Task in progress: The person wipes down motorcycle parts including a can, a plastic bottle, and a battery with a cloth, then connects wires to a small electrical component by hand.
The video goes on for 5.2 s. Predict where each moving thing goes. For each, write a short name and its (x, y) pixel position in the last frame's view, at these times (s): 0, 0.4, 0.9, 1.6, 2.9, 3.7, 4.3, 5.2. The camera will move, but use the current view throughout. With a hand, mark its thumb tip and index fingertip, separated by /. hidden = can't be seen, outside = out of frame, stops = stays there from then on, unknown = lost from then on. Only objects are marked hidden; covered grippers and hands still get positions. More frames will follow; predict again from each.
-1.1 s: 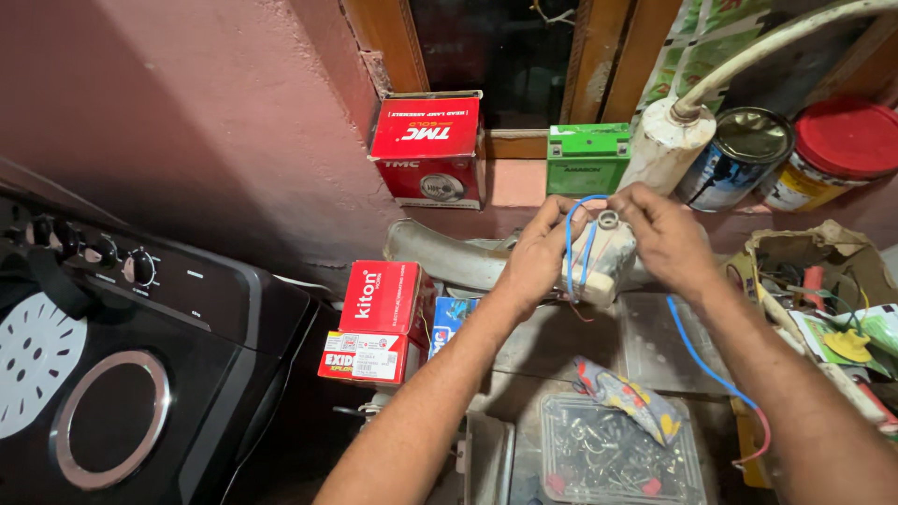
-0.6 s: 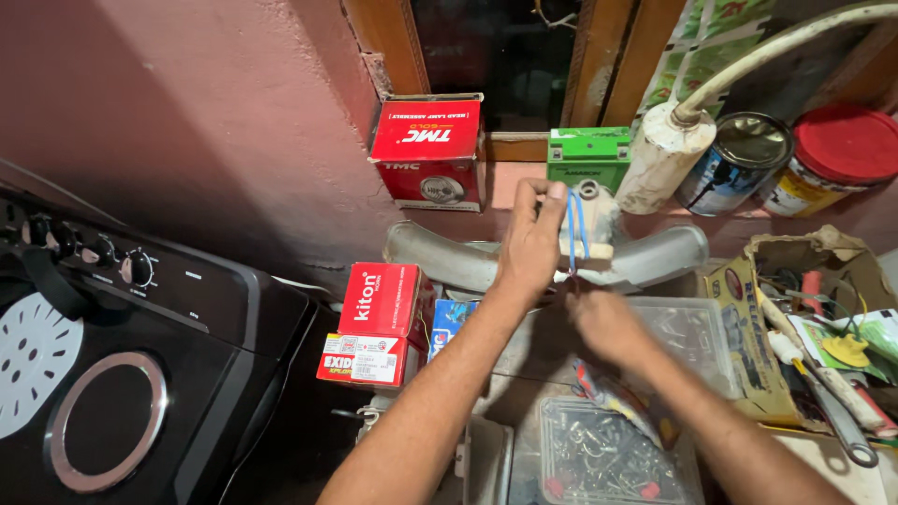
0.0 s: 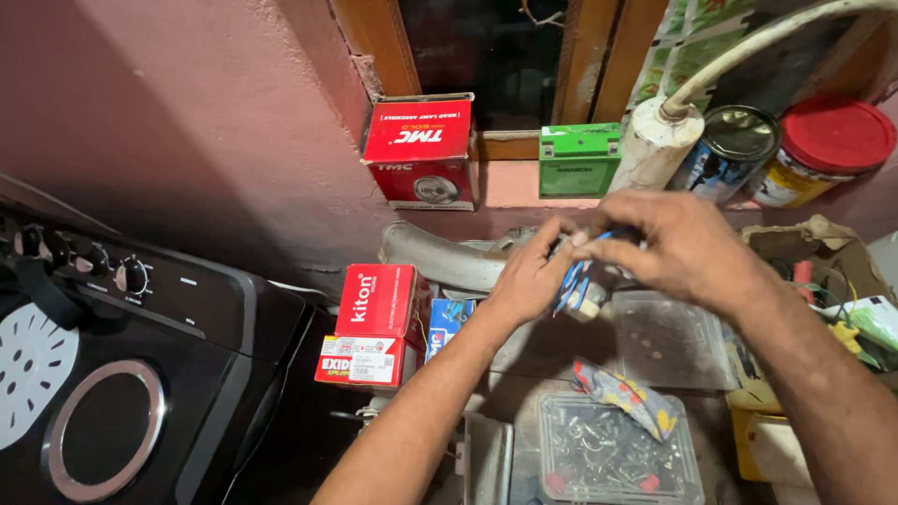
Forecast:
small white electrical component with blue wires: (585, 283) (582, 299) (581, 283) (584, 286) (570, 273) (557, 261) (558, 257) (557, 243)
left hand: (580, 241)/(575, 238) (566, 245)/(577, 261) (595, 261)/(581, 251) (573, 260)/(558, 266) (555, 236)/(552, 239) (541, 230)/(539, 235) (551, 233)/(552, 225) (547, 223)/(549, 211)
right hand: (586, 254)/(593, 230) (625, 224)/(615, 217) (642, 257)/(637, 231) (625, 233)/(632, 212) (589, 269)/(593, 258) (573, 281)/(577, 253) (574, 248)/(589, 235) (567, 262)/(573, 250)

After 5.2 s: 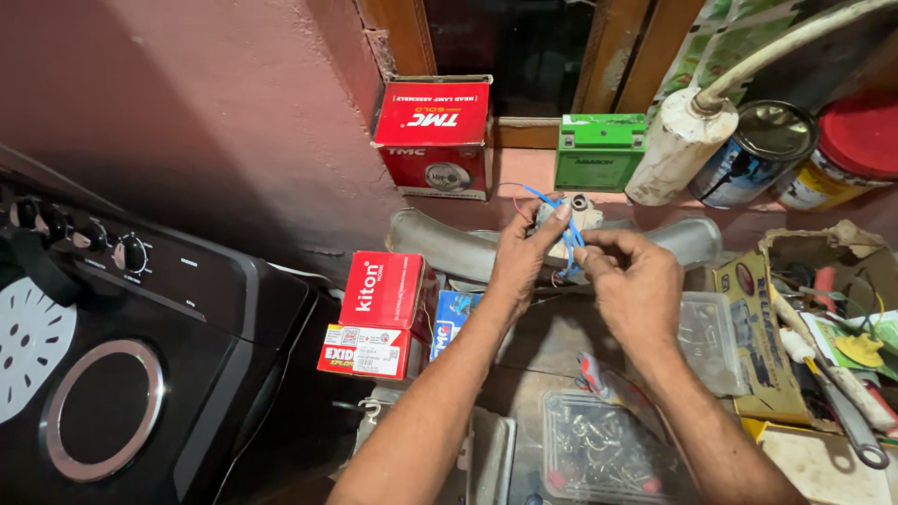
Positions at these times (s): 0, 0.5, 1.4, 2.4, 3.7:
small white electrical component with blue wires: (572, 231) (558, 234) (520, 155) (513, 138) (515, 153)
left hand: (562, 211)/(563, 199) (542, 214)/(555, 199) (522, 165)/(504, 154) (516, 159)/(507, 151) (553, 239)/(549, 233)
right hand: (582, 252)/(588, 240) (548, 254)/(551, 193) (520, 172)/(540, 130) (523, 160)/(526, 128) (554, 247)/(556, 239)

